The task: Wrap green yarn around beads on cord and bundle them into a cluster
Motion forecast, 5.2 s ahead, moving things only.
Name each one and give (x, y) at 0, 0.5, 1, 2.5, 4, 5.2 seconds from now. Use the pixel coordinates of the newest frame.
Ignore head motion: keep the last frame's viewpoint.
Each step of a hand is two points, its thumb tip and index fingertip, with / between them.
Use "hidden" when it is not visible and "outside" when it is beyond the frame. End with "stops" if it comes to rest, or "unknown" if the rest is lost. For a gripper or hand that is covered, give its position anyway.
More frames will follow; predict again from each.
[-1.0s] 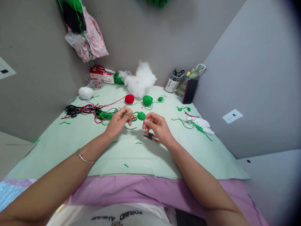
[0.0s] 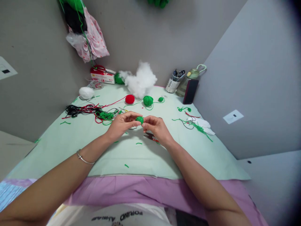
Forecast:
small green crocheted piece: (140, 120) (139, 128) (138, 127) (138, 122) (137, 115) (139, 118)
needle threaded with black yarn: (139, 130) (144, 131) (144, 135) (151, 125) (138, 132) (140, 133)
left hand: (142, 123)/(141, 117) (142, 132)/(140, 129) (141, 131)/(140, 130) (136, 124)/(142, 118) (139, 120)/(136, 114) (141, 121)/(138, 115)
right hand: (141, 125)/(143, 124) (147, 124)/(145, 126) (141, 125)/(141, 127) (154, 115)/(154, 120) (145, 121)/(146, 124) (139, 122)/(146, 126)

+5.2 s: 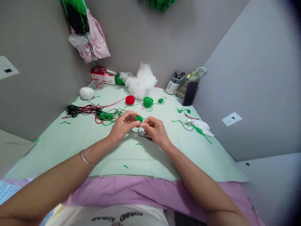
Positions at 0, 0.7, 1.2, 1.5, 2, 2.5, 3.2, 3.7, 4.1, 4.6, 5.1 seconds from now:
small green crocheted piece: (139, 119) (139, 123) (142, 130) (142, 135) (143, 127) (139, 120) (137, 119) (138, 119) (138, 121) (136, 118) (137, 118)
needle threaded with black yarn: (140, 134) (140, 130) (145, 134) (166, 125) (160, 121) (144, 130) (145, 129) (143, 130) (139, 134) (142, 125) (142, 127)
left hand: (141, 122)/(138, 116) (142, 127)/(141, 122) (143, 134)/(144, 132) (142, 140)/(145, 137) (144, 128)/(146, 124) (140, 124)/(141, 118) (137, 119)/(138, 116) (139, 122)/(140, 116) (141, 125)/(140, 121) (138, 120)/(137, 116) (139, 120)/(138, 116)
right hand: (139, 123)/(145, 127) (143, 124)/(142, 125) (150, 116)/(151, 119) (193, 102)/(200, 107) (175, 107)/(174, 108) (148, 124)/(147, 127) (150, 121)/(151, 124) (143, 123)/(143, 127) (144, 122)/(144, 126) (150, 118)/(145, 119) (145, 125)/(145, 128)

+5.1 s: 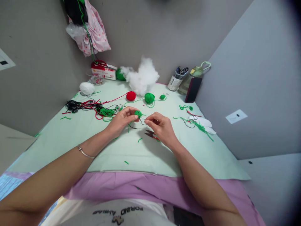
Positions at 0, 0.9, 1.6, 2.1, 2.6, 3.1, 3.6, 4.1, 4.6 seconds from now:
small green crocheted piece: (138, 114) (139, 114) (140, 117) (141, 124) (142, 128) (142, 131) (141, 120) (140, 118) (139, 117)
needle threaded with black yarn: (142, 124) (140, 128) (139, 130) (143, 132) (152, 123) (174, 120) (151, 126) (146, 127) (146, 130)
left hand: (140, 116)/(139, 112) (140, 117)/(137, 113) (142, 121)/(139, 116) (144, 128)/(143, 122) (144, 133)/(144, 129) (141, 136)/(144, 133) (142, 121)/(143, 117) (141, 120)/(141, 115) (141, 122)/(137, 116)
right hand: (146, 121)/(146, 124) (141, 121)/(145, 124) (142, 121)/(145, 119) (147, 120)/(148, 122) (162, 105)/(164, 108) (208, 97)/(210, 101) (151, 117)/(150, 119) (149, 122)/(147, 125) (144, 123)/(143, 125)

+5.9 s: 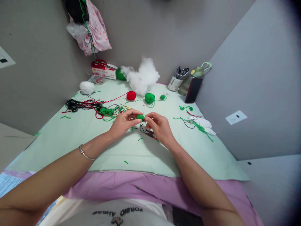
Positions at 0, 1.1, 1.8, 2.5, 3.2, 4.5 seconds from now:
needle threaded with black yarn: (142, 129) (162, 117) (143, 131) (142, 129) (143, 127) (140, 131)
left hand: (143, 121)/(142, 116) (139, 120)/(141, 118) (142, 120)/(143, 117) (141, 121)/(141, 117) (140, 119)/(139, 113) (140, 119)/(137, 112)
right hand: (144, 118)/(145, 121) (181, 103)/(183, 106) (140, 123)/(142, 123) (143, 118)/(149, 123) (144, 116)/(146, 123) (141, 122)/(139, 127)

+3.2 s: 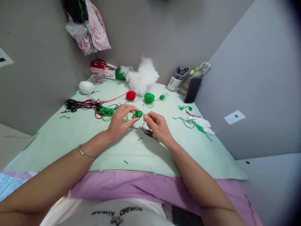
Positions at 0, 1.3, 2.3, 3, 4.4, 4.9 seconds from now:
right hand: (144, 116)/(146, 123) (141, 122)/(139, 126) (143, 120)/(141, 122) stops

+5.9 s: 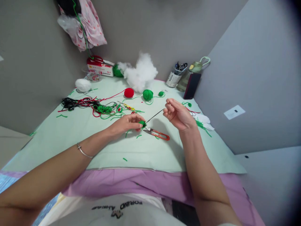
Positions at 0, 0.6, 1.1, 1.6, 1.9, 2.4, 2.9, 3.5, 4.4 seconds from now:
small green crocheted piece: (142, 124) (143, 126) (137, 114) (136, 112) (136, 113) (137, 113) (139, 115) (138, 118) (138, 119)
needle threaded with black yarn: (155, 116) (162, 114) (153, 114) (142, 117) (142, 117) (141, 119) (141, 122) (142, 124) (158, 113)
left hand: (143, 126)/(144, 123) (146, 126)/(146, 125) (137, 114)/(139, 110) (137, 114)/(139, 109) (137, 114)/(139, 109) (136, 114)/(140, 110) (139, 117)/(141, 112) (141, 122)/(142, 116) (140, 123)/(141, 117)
right hand: (168, 97)/(170, 102) (179, 99)/(184, 101) (165, 102)/(166, 103) (147, 117)/(145, 119) (147, 118)/(145, 120) (144, 117)/(143, 119) (141, 117)/(144, 118) (142, 117)/(142, 119) (184, 94)/(182, 98)

